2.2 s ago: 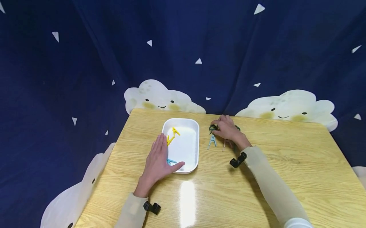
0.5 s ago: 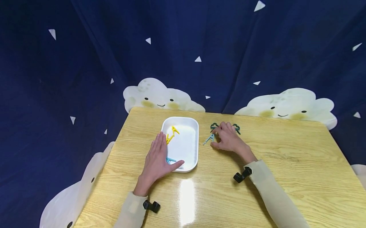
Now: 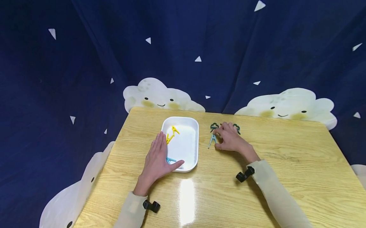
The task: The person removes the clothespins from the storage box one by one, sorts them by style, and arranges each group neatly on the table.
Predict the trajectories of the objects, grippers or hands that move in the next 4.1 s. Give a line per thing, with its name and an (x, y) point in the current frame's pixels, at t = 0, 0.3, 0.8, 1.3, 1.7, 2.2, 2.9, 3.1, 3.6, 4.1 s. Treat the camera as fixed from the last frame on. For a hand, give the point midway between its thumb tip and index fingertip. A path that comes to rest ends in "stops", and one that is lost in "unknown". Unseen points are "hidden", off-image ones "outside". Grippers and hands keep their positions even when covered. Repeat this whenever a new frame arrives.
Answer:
bright blue clothespin: (170, 161) (170, 161) (170, 161) (170, 161) (170, 162) (170, 161) (172, 157) (172, 154) stops
right hand: (216, 140) (215, 137) (188, 140) (173, 162) (176, 163) (171, 160) (171, 157) (174, 154) stops

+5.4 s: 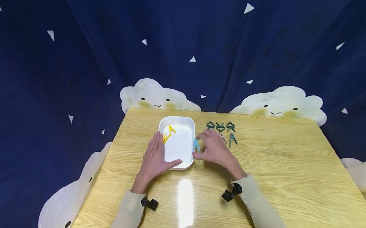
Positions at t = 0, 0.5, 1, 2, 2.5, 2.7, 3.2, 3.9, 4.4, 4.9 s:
bright blue clothespin: (196, 146) (209, 148) (211, 151) stops
yellow clothespin: (166, 138) (166, 138) (166, 138) (166, 138) (166, 138) (166, 138) (165, 139) (168, 149) stops
right hand: (196, 146) (210, 149) (211, 152) (205, 148) (182, 142) (175, 143) (172, 142) (173, 134) (174, 134) (176, 139)

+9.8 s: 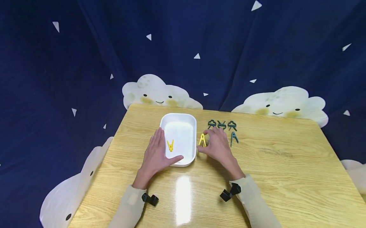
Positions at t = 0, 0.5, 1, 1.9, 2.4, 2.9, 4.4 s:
yellow clothespin: (202, 140) (212, 144) (221, 147) (224, 150) stops
right hand: (202, 141) (212, 144) (220, 148) (224, 151) (223, 149) (209, 142) (175, 147)

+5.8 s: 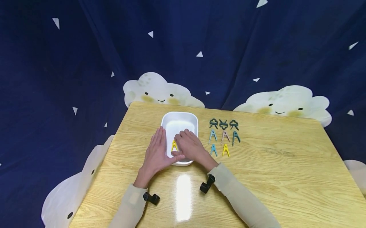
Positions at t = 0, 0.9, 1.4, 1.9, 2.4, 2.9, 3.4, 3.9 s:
yellow clothespin: (174, 146) (175, 146) (175, 147) (175, 147) (175, 146) (175, 143) (184, 141) (199, 143)
right hand: (177, 148) (176, 148) (178, 148) (177, 149) (178, 149) (176, 144) (184, 142) (198, 144)

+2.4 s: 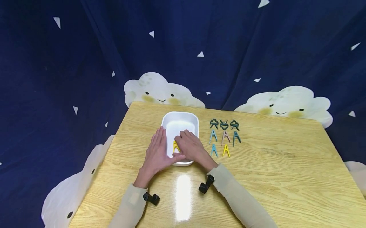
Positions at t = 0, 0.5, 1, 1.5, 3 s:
yellow clothespin: (176, 146) (176, 143) (184, 141) (199, 143) (239, 152)
right hand: (178, 149) (176, 144) (184, 142) (199, 144) (238, 153)

